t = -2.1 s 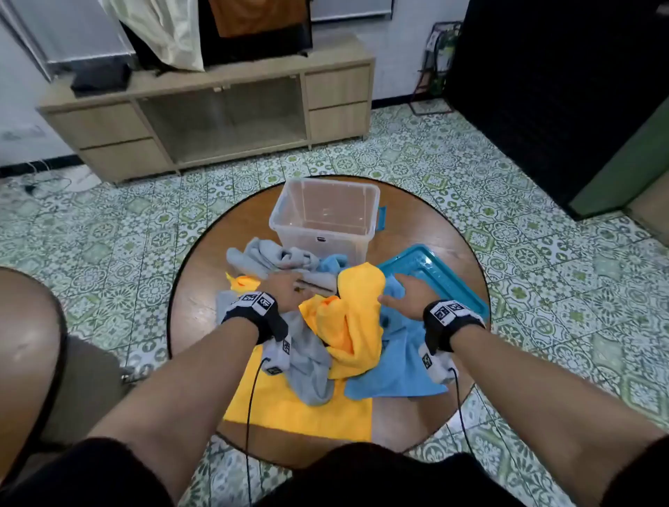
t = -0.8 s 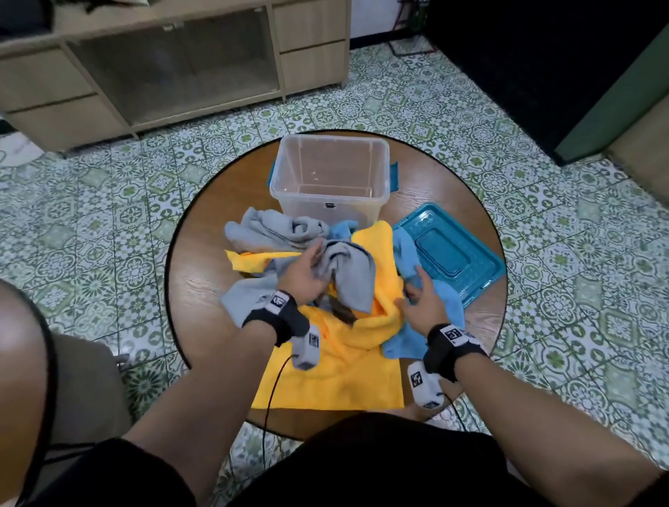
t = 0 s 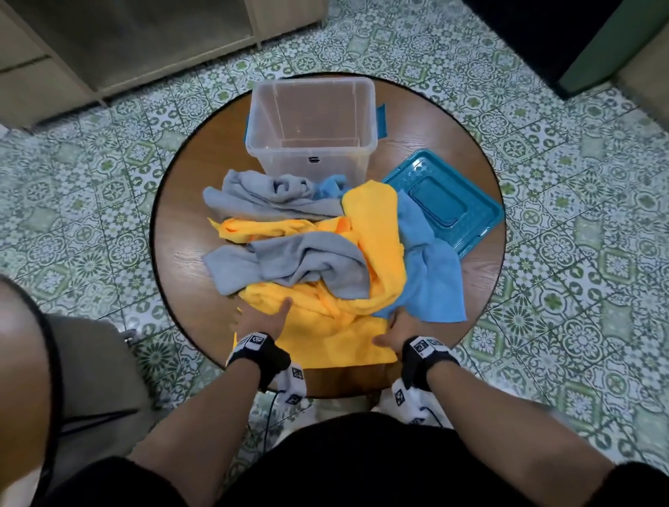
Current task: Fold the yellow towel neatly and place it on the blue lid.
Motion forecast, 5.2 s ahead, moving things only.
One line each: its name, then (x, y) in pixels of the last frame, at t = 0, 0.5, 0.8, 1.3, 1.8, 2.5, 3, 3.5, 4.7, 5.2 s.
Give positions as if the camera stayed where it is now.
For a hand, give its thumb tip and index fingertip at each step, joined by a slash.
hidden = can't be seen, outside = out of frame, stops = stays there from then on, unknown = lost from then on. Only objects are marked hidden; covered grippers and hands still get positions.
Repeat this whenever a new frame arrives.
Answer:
yellow towel: (319, 332) (324, 291) (359, 219) (345, 229) (349, 208) (421, 147) (431, 66) (389, 255) (377, 225) (388, 207)
left hand: (290, 299)/(237, 297) (287, 232)/(261, 231) (270, 162)/(248, 178) (286, 245)/(246, 239) (337, 232)/(329, 236) (281, 110)/(279, 118) (253, 14)/(252, 57) (337, 279)/(326, 286) (303, 219)/(278, 238) (290, 198)/(291, 208)
right hand: (375, 342)/(393, 324) (390, 252)/(388, 256) (438, 182)/(435, 157) (407, 258)/(417, 247) (374, 226)/(380, 239) (498, 64)/(511, 69) (551, 36)/(555, 37) (468, 260)/(470, 254) (419, 197)/(418, 200) (446, 170)/(450, 171)

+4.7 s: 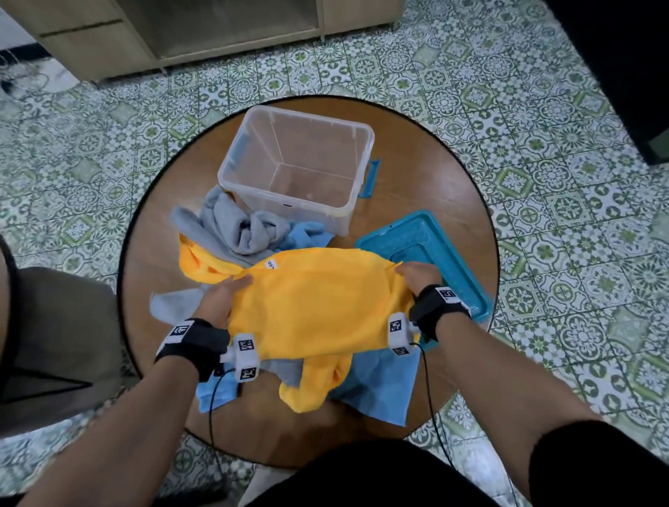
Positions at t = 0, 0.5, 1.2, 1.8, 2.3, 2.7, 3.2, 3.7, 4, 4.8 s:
yellow towel: (322, 301) (324, 294) (265, 367) (307, 355) (307, 326) (290, 326) (291, 322) (305, 326) (314, 326) (339, 298)
left hand: (252, 270)/(236, 273) (233, 251)/(233, 260) (136, 278)/(133, 267) (191, 326)/(198, 312) (227, 283)/(226, 293) (223, 298)/(220, 291) (218, 321)/(213, 312) (275, 322)/(276, 293) (270, 313)/(279, 303) (313, 289)/(304, 300)
right hand: (398, 268)/(399, 269) (425, 255)/(435, 253) (489, 355)/(497, 321) (451, 342)/(450, 317) (381, 290)/(394, 280) (334, 336)/(335, 319) (301, 335)/(298, 300) (310, 294)/(285, 307) (313, 318)/(318, 301) (354, 303)/(359, 265)

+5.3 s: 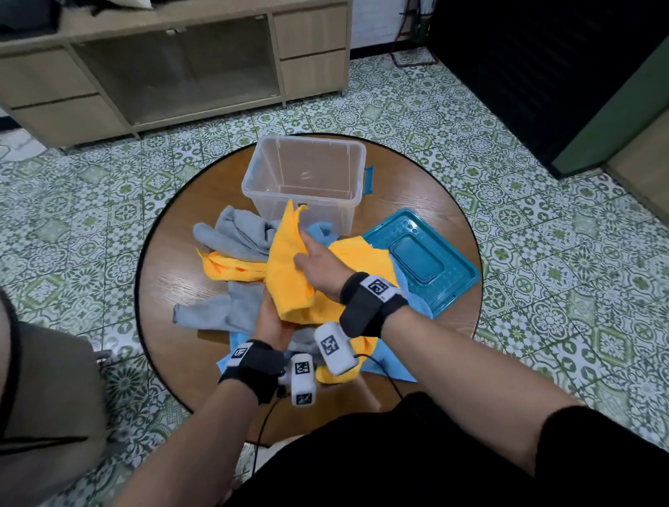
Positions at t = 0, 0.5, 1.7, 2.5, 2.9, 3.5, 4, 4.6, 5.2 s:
yellow towel: (295, 272) (335, 286) (354, 292) (352, 300) (346, 298) (351, 259) (332, 303) (294, 355) (292, 426)
left hand: (276, 280)/(300, 274) (334, 324)/(292, 280) (331, 337)/(328, 316) (329, 266)/(317, 267) (330, 264)/(311, 264) (326, 242)/(340, 227) (305, 280)/(307, 267) (259, 360)/(251, 354) (263, 408)/(260, 405)
right hand: (296, 257)/(296, 225) (363, 280)/(371, 257) (394, 277)/(394, 273) (391, 263)/(390, 251) (357, 287)/(353, 283) (337, 296)/(345, 280) (356, 281)/(365, 276) (321, 363)/(328, 356) (319, 407)/(325, 402)

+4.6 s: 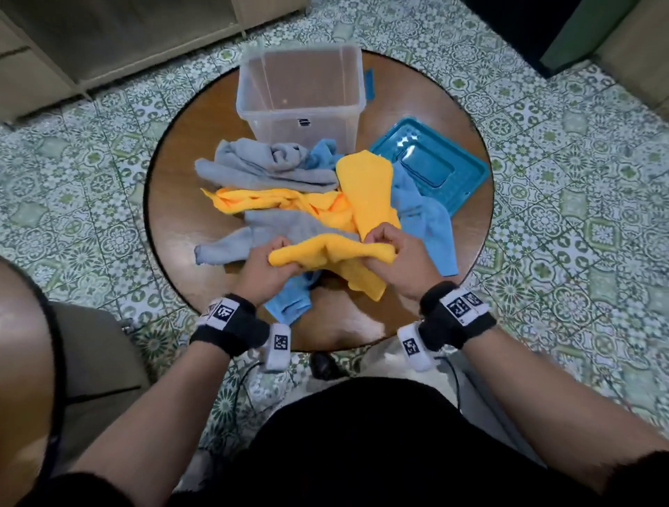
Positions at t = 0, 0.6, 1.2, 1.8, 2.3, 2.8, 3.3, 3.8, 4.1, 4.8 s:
yellow towel: (334, 256) (338, 329) (332, 266) (337, 274) (345, 295) (350, 301) (346, 297) (353, 316) stops
left hand: (302, 266)/(292, 265) (308, 317)/(302, 319) (304, 252)/(297, 246) (302, 281)/(311, 275) (312, 312)/(311, 301) (318, 326)/(314, 317) (298, 325)/(309, 316) (342, 291)/(338, 280) (364, 279)/(367, 266) (375, 273)/(371, 270)
right hand: (363, 258)/(368, 249) (360, 308)/(363, 304) (350, 233)/(363, 241) (373, 295)/(360, 283) (375, 311)/(379, 298) (388, 323)/(386, 319) (389, 341)/(377, 324) (384, 283)/(389, 291) (369, 287)/(374, 288) (368, 287)/(373, 277)

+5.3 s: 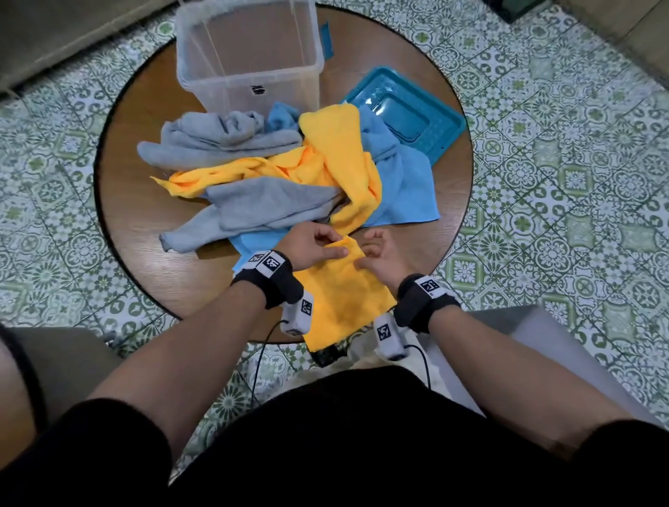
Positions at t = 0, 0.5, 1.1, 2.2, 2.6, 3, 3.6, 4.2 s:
yellow towel: (343, 293) (321, 271) (357, 271) (346, 289) (345, 288) (343, 274) (341, 267) (342, 268)
left hand: (349, 250)/(340, 247) (317, 228)/(311, 221) (323, 233)/(319, 229) (302, 296)/(309, 297) (292, 336)/(323, 292) (324, 331)/(307, 312) (319, 257)/(302, 261) (314, 259)/(297, 275)
right hand: (352, 267)/(364, 242) (364, 286)/(379, 283) (409, 245)/(411, 232) (392, 300)/(380, 302) (399, 318)/(380, 303) (383, 281)/(388, 281) (371, 255)/(375, 256) (377, 249)/(386, 265)

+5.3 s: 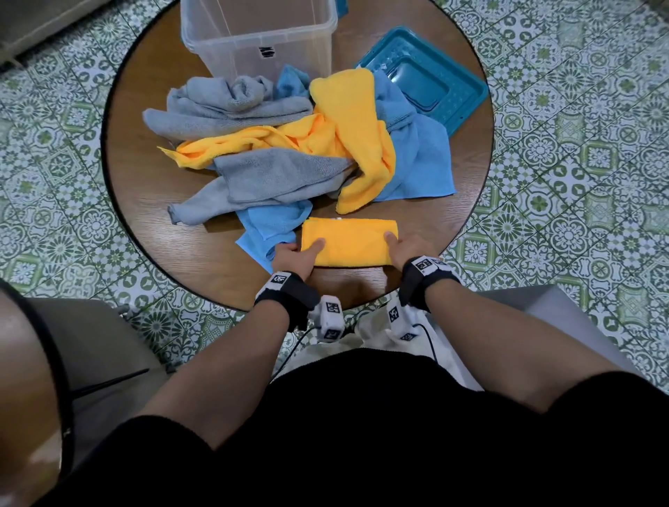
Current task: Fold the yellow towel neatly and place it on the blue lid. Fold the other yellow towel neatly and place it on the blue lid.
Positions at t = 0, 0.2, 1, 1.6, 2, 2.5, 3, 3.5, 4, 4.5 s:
yellow towel: (349, 243) (351, 243) (404, 189) (447, 80) (448, 88) (453, 80) stops
yellow towel: (358, 136) (358, 136) (358, 136) (358, 136) (358, 136) (337, 123) (343, 131) (327, 128) (344, 123) (355, 49)
left hand: (320, 240)/(301, 251) (333, 240)/(318, 248) (403, 145)/(386, 144) (437, 48)/(400, 43) (454, 104)/(449, 89) (391, 100)/(374, 82) (332, 88)/(318, 103) (254, 137)/(261, 144) (318, 133)/(305, 117) (234, 29)/(232, 1)
right hand: (387, 230)/(399, 250) (388, 233)/(405, 247) (425, 178)/(426, 208) (485, 91)/(494, 79) (488, 105)/(485, 102) (461, 115)/(458, 105) (369, 147)/(374, 129) (364, 86)/(375, 87) (374, 93)/(376, 81) outside

